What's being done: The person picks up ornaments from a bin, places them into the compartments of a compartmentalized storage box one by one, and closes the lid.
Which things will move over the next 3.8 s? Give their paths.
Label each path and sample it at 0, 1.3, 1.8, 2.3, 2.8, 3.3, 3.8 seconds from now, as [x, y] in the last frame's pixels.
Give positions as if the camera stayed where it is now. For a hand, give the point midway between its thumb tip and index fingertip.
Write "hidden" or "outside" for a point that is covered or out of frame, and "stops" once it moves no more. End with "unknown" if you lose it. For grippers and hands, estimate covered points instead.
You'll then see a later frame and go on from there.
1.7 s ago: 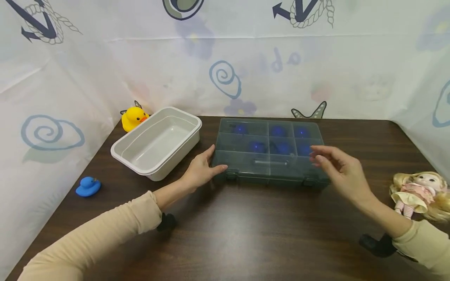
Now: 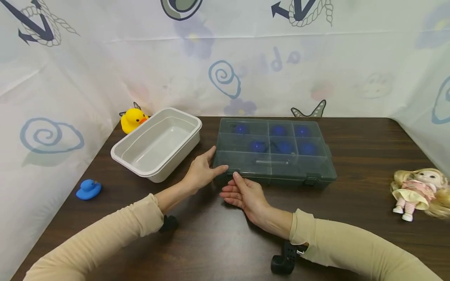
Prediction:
right hand: [226, 178] [284, 197] [309, 190] [308, 186] [306, 188] [307, 182] [305, 182]

